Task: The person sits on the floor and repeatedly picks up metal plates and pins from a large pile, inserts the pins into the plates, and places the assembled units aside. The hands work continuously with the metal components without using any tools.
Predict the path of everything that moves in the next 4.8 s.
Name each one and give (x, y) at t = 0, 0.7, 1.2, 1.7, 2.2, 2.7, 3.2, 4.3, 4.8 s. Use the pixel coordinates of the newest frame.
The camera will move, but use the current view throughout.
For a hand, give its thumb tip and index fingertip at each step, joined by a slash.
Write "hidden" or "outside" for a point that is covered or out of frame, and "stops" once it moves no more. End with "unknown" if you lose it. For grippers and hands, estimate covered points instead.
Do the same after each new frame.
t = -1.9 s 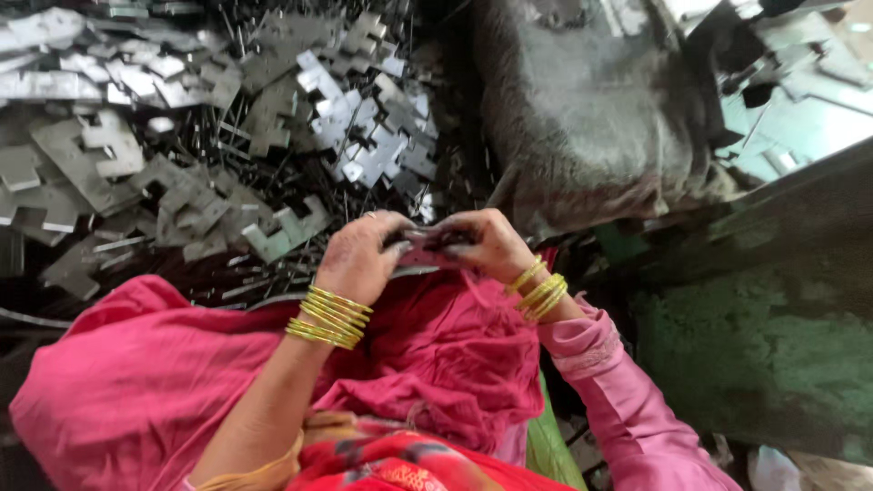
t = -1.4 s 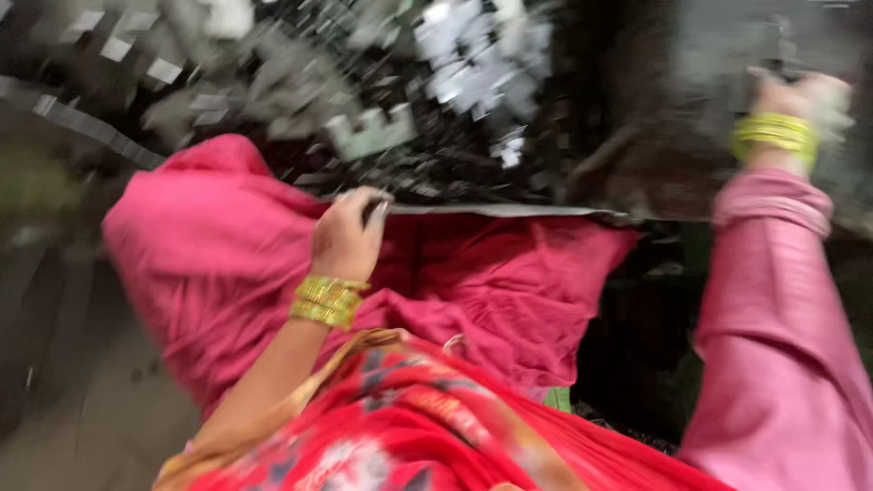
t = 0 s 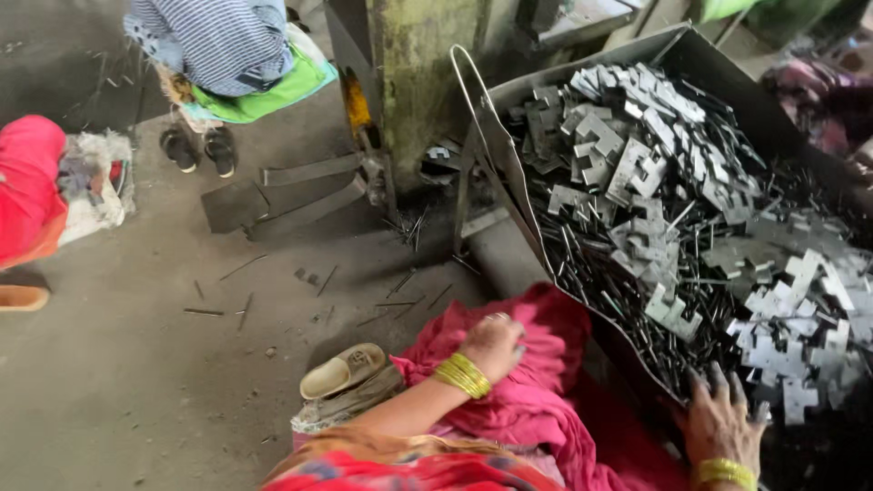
notched metal hinge plate: (672, 312) (672, 312) (672, 312) (672, 312) (672, 312) (672, 312) hidden (707, 358) outside
left hand: (524, 346)/(516, 336) (542, 376)/(539, 362) (480, 388)/(498, 369) (469, 459)/(475, 457) (380, 417)/(390, 420) (415, 328)/(401, 330) (641, 259)/(639, 256) (571, 279)/(575, 285) (732, 348)/(724, 345)
right hand: (663, 400)/(691, 368) (648, 399)/(678, 366) (624, 373)/(658, 337) (642, 440)/(682, 421) outside outside (676, 486)/(690, 473) (699, 371)/(709, 361) (813, 469)/(803, 461)

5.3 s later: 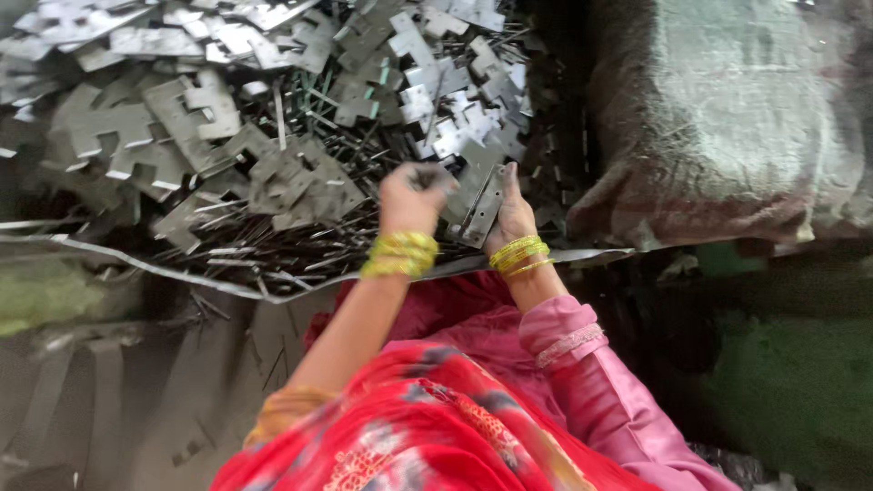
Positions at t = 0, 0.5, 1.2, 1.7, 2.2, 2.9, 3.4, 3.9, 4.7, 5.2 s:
notched metal hinge plate: (477, 198) (438, 253) (768, 106) (768, 106) hidden hidden hidden hidden hidden hidden
notched metal hinge plate: hidden hidden (320, 175) (513, 155) (651, 141) (477, 210) (418, 243) (524, 197) (745, 99) (745, 99)
notched metal hinge plate: hidden hidden hidden hidden hidden hidden hidden hidden (538, 141) (440, 203)
left hand: (451, 182)/(440, 171) (432, 242)/(437, 225) (298, 203)/(298, 179) (402, 153)/(398, 144) (485, 151)/(480, 151) (486, 174)/(490, 139) (410, 239)/(408, 223) (298, 148)/(295, 151) (432, 88)/(427, 73) (421, 207)/(413, 195)
right hand: (504, 170)/(482, 172) (475, 238)/(467, 212) (477, 180)/(455, 185) (455, 191)/(478, 191) (618, 154)/(630, 151) (525, 165)/(475, 167) (458, 234)/(448, 212) unknown

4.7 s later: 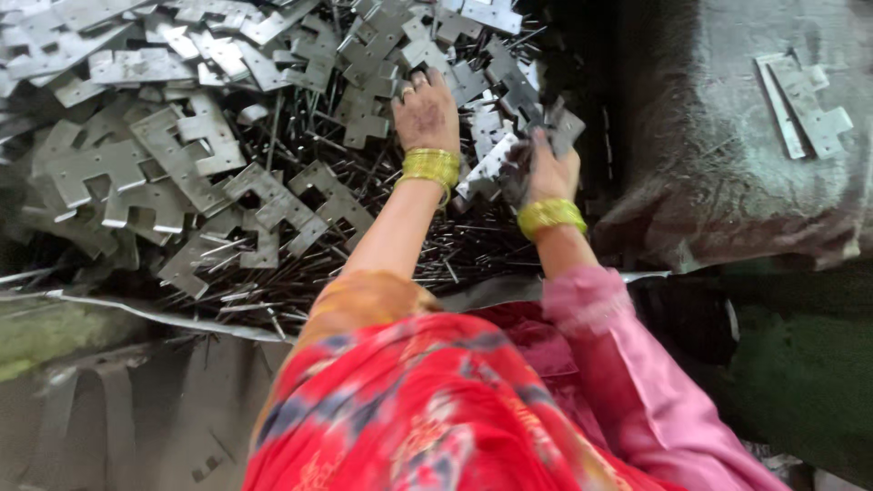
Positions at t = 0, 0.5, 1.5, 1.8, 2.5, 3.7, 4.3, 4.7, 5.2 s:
notched metal hinge plate: (548, 140) (451, 214) (775, 74) (767, 111) (767, 111) hidden hidden hidden hidden
notched metal hinge plate: hidden hidden hidden (496, 214) (679, 110) (560, 92) (772, 78) stops
notched metal hinge plate: (276, 207) (276, 207) (276, 207) (276, 207) (276, 207) (235, 210) (446, 173) (483, 156) (512, 175)
left hand: (435, 89)/(429, 72) (430, 216)/(421, 204) (359, 175)/(357, 165) (464, 202)/(467, 182) (502, 169)/(501, 155) (296, 234)/(271, 222) (399, 185)/(374, 160) (409, 169)/(405, 168) (408, 152)/(407, 138)
right hand: (530, 134)/(526, 136) (459, 176)/(440, 178) (744, 93)/(797, 84) (485, 225)/(476, 201) (631, 126)/(636, 117) (573, 131)/(573, 116) (424, 193)/(424, 195) (508, 174)/(504, 183) (503, 145)/(503, 134)

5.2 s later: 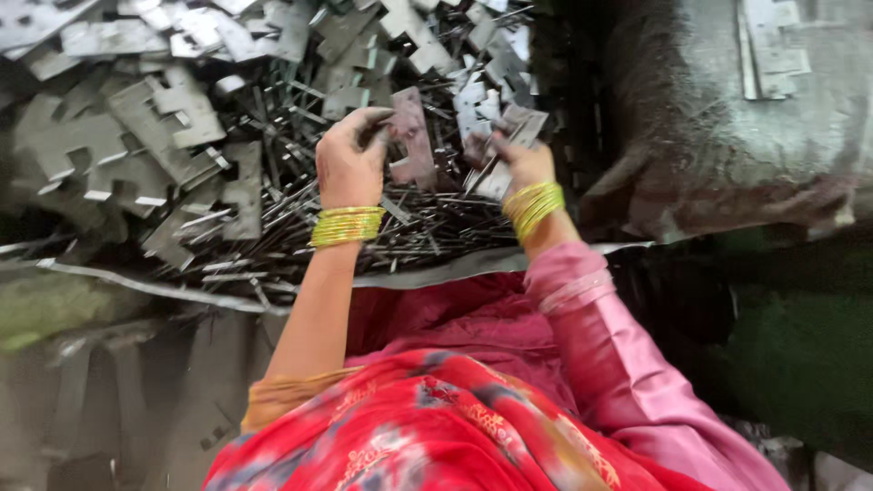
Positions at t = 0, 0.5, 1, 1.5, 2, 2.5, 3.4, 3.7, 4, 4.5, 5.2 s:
notched metal hinge plate: (505, 150) (421, 195) (683, 46) (781, 37) (781, 37) (781, 37) (781, 37) (781, 37) (781, 37) hidden hidden
notched metal hinge plate: (412, 136) (407, 213) (683, 46) (792, 33) (792, 33) (792, 33) (792, 33) (792, 33) (792, 33) hidden hidden
notched metal hinge plate: (243, 191) (243, 191) (228, 180) (420, 213) (482, 97) (526, 145) (532, 137) (574, 121) (481, 175) (448, 173) (387, 235)
notched metal hinge plate: hidden hidden hidden hidden hidden hidden (428, 113) (489, 125) (470, 178) (431, 177) (351, 255)
left hand: (398, 129)/(397, 114) (415, 216)/(413, 209) (254, 235)/(221, 193) (415, 214)/(412, 186) (407, 144)/(404, 132) (411, 100)/(411, 107) (396, 118)/(389, 103) (435, 126)/(431, 114) (456, 147)/(453, 139) (427, 132)/(424, 133) (388, 238)/(376, 232)
right hand: (495, 121)/(495, 111) (421, 164)/(439, 133) (697, 54)/(735, 58) (415, 238)/(397, 209) (470, 126)/(481, 125) (516, 162)/(519, 156) (543, 159)/(548, 146) (550, 122)/(552, 119) (515, 121)/(470, 132) (494, 129)/(424, 154) (417, 230)/(407, 196)

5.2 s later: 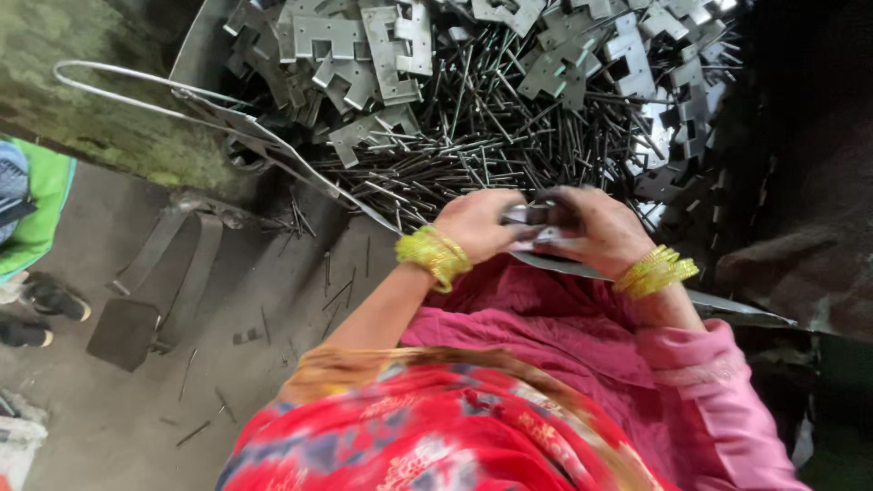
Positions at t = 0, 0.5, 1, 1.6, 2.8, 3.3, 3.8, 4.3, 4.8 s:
notched metal hinge plate: (535, 225) outside outside stops
notched metal hinge plate: (535, 225) outside outside stops
notched metal hinge plate: (371, 134) (435, 145) (511, 158) (711, 80) (641, 208) (550, 210) outside outside outside
notched metal hinge plate: hidden hidden hidden hidden hidden hidden (447, 63) (632, 248) (734, 251)
left hand: (523, 228)/(511, 219) (346, 138)/(330, 127) (459, 144)/(452, 149) (528, 167)/(530, 140) (606, 191)/(605, 156) (507, 171)/(515, 164) (441, 99)/(442, 90) (669, 220)/(673, 208) (585, 178)/(582, 172)
right hand: (546, 234)/(551, 200) outside (685, 216)/(765, 160) (677, 111)/(673, 111) (638, 184)/(606, 179) (541, 223)/(540, 208) outside (648, 252)/(629, 245) (692, 159)/(689, 162)

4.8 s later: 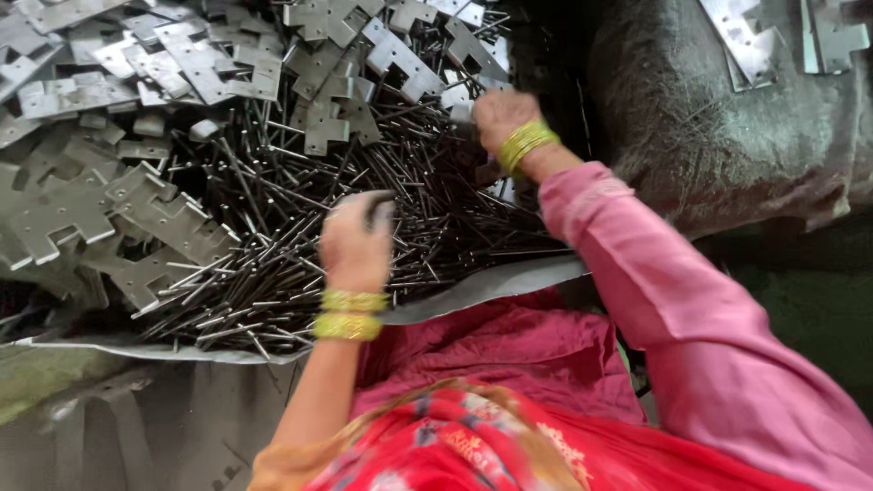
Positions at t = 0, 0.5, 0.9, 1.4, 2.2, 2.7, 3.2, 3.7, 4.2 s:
notched metal hinge plate: (550, 195) (639, 149) (464, 226) (455, 209) (438, 243) (511, 213) (783, 50) (746, 66) hidden
notched metal hinge plate: hidden (467, 202) (383, 203) (443, 233) (438, 243) (511, 213) (783, 50) (746, 66) hidden
left hand: (386, 206)/(384, 200) (452, 198)/(456, 189) (368, 218)/(362, 205) (425, 235)/(395, 200) (415, 265)/(421, 238) (129, 185)/(106, 201) (157, 194)/(142, 196) (364, 239)/(367, 233) (472, 157)/(472, 153)
right hand: (490, 122)/(490, 124) (675, 102)/(646, 113) (456, 198)/(442, 200) (435, 208)/(433, 199) (448, 271)/(445, 240) (511, 225)/(512, 195) (707, 20)/outside (461, 145)/(470, 144) (630, 75)/(692, 30)

